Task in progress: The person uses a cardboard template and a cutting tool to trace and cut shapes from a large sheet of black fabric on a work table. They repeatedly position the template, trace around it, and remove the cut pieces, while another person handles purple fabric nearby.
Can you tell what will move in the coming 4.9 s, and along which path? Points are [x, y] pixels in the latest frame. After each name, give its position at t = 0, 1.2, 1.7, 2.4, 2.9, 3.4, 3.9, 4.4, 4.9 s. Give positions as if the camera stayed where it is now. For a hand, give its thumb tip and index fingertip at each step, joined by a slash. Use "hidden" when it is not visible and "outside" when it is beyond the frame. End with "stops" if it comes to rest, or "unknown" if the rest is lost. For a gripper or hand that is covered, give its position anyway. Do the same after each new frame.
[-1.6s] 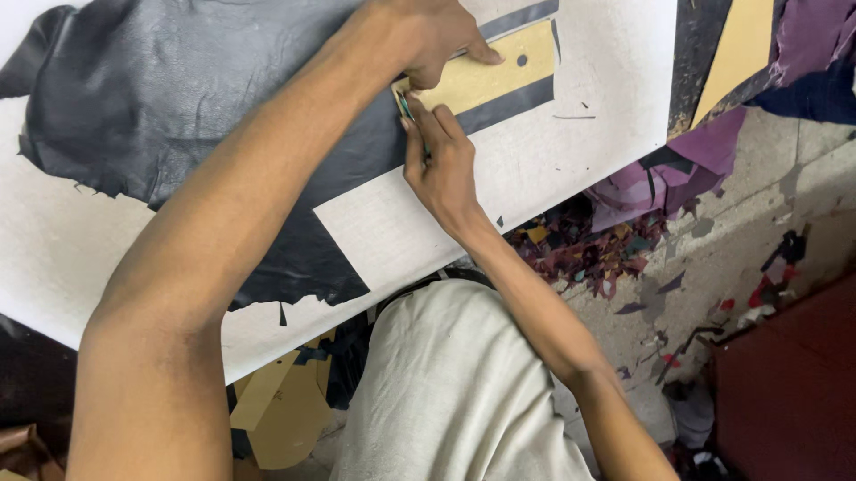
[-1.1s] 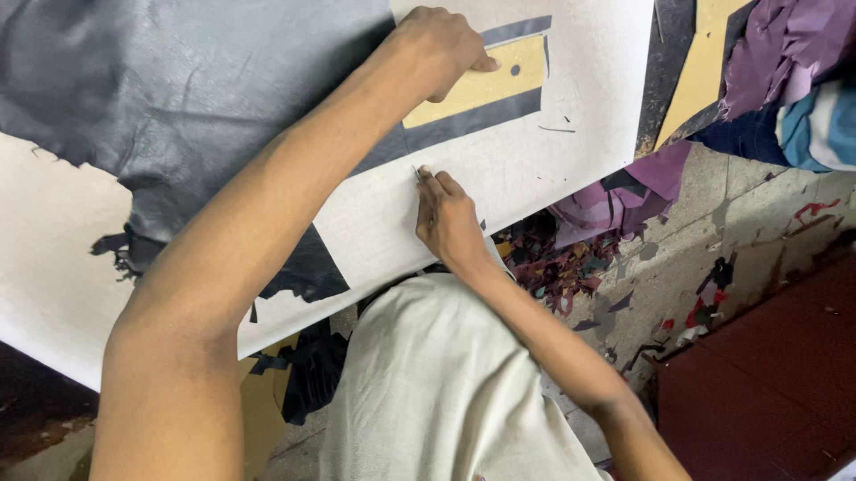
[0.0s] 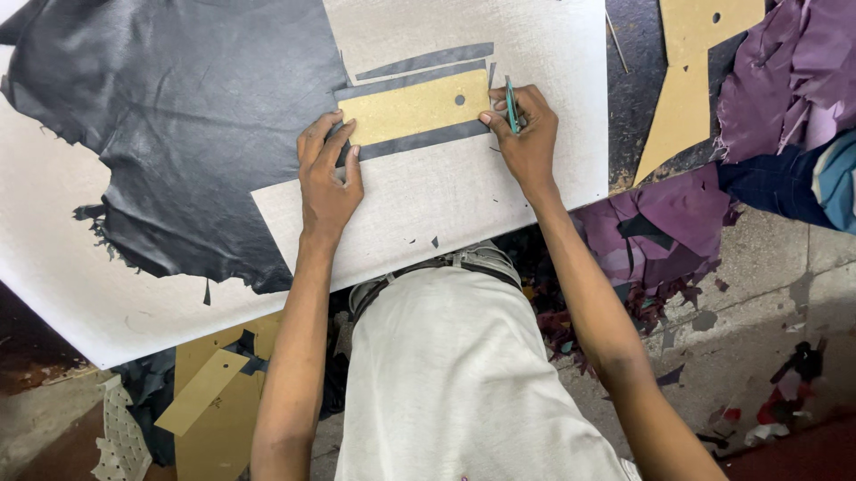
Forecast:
long rectangular cardboard template: [415, 108] [427, 105] [457, 184] [448, 183] [430, 196] stops
green-handled cutting knife: [511, 106] [600, 105] [445, 74] [518, 48] outside outside outside [564, 30] [544, 38]
rectangular black leather piece: [415, 139] [415, 139] [385, 133] [523, 40] [475, 63] [467, 77] [465, 70] [466, 69] [459, 76]
rectangular black leather piece: hidden hidden hidden hidden hidden hidden outside outside [486, 49]
thin black leather strip: hidden [434, 135] [447, 158] [442, 153] [414, 174] stops
left hand: [355, 151]/[354, 125] [365, 136]/[413, 88] [409, 231]/[433, 172] [467, 189]/[445, 155] [480, 149]/[478, 146] [485, 161]/[480, 168] [485, 155]/[486, 162] [457, 156]/[465, 142] [460, 146]/[478, 155]
right hand: [480, 117]/[489, 100] [533, 125]/[504, 102] [436, 97]/[440, 69] [490, 58]/[484, 40] outside outside outside [520, 40]/[529, 37] [493, 62]/[517, 64]

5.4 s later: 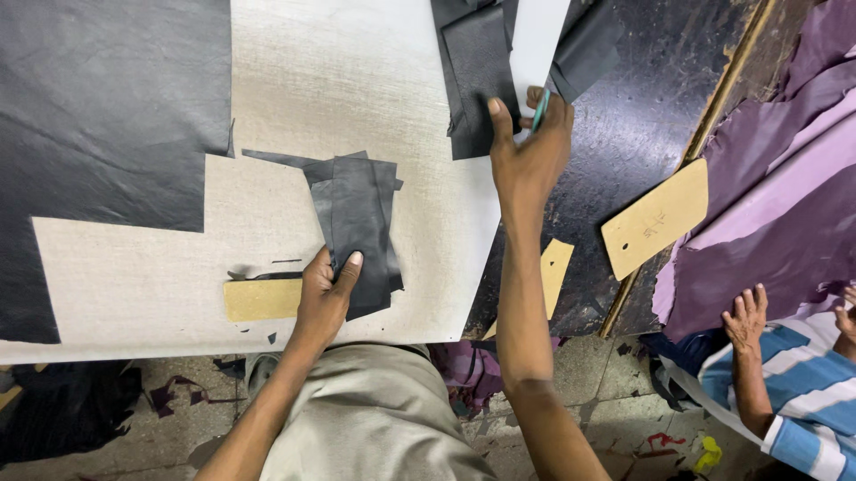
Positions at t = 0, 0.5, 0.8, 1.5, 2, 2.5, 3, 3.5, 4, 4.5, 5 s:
long rectangular cardboard template: [284, 299] [284, 299] [284, 299] [284, 299] [284, 299] [310, 293] [346, 299] [461, 298] [530, 275] [529, 237] [528, 231]
green-handled cutting knife: [540, 111] [513, 225] [508, 232] [418, 271] [412, 254] [477, 203] [478, 256] [511, 341] [520, 334] [552, 282] [559, 283]
stack of black leather rectangles: [479, 80] [474, 173] [467, 177] [364, 219] [369, 278] [441, 185] [489, 92] stops
thin black leather strip: [288, 159] [288, 159] [288, 159] [288, 159] [288, 159] [288, 159] [288, 159] [288, 159] [343, 214] hidden hidden
thin black leather strip: [270, 275] [270, 275] [270, 275] [270, 275] [270, 275] [316, 265] [341, 290] [367, 239] [375, 224] hidden hidden
tapered cardboard template: [550, 278] [550, 278] [550, 278] [550, 278] [550, 278] [550, 278] [550, 278] [550, 278] [550, 278] [550, 278] [522, 270]
left hand: [357, 255]/[363, 252] [360, 257]/[366, 242] [359, 254]/[362, 248] [331, 228]/[353, 241] [369, 295]/[357, 245] [314, 315]/[293, 267] [330, 318]/[319, 298] [349, 229]/[330, 223] [368, 247]/[369, 242] [378, 326]/[388, 311] [240, 308]/[195, 262]
right hand: [484, 105]/[517, 104] [470, 218]/[492, 221] [465, 227]/[480, 230] [374, 267]/[381, 256] [367, 261]/[373, 242] [447, 182]/[450, 175] [449, 244]/[452, 227] [496, 317]/[495, 313] [520, 305]/[531, 307] [507, 271]/[547, 282] [514, 271]/[530, 265]

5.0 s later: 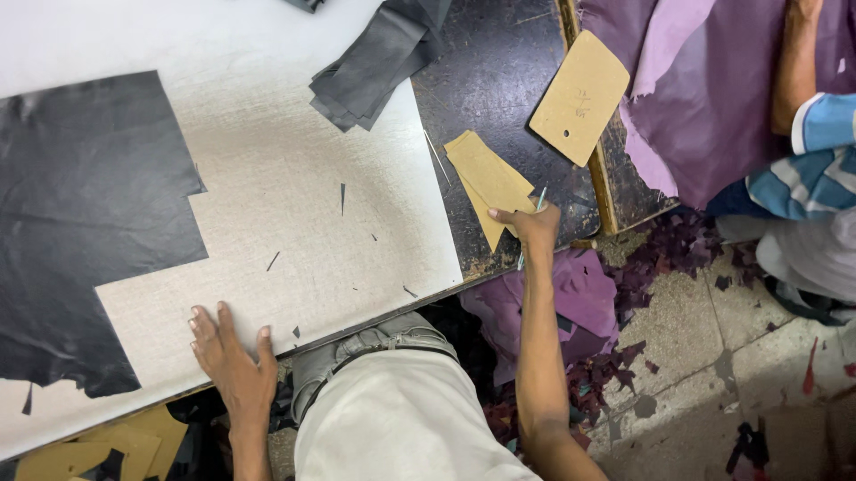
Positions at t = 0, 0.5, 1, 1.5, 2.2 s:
long rectangular cardboard template: [491, 176] [503, 53] [462, 14] [462, 14] hidden
green-handled cutting knife: [539, 204] [536, 127] [596, 149] [578, 73] hidden
large black leather sheet: [80, 214] [80, 214] [80, 214] [80, 214] [72, 177]
tapered cardboard template: [487, 200] [485, 74] [453, 36] [453, 36] hidden
wide rounded cardboard template: [579, 98] [579, 98] [579, 95] [500, 26] hidden
left hand: [269, 328]/[223, 304] [320, 334]/[292, 299] [322, 335]/[299, 298] [141, 294]/[137, 277] [10, 208]/outside
right hand: [494, 213]/[507, 203] [518, 101]/[528, 97] [562, 134]/[586, 128] [556, 63]/[557, 66] [213, 94]/[232, 77]

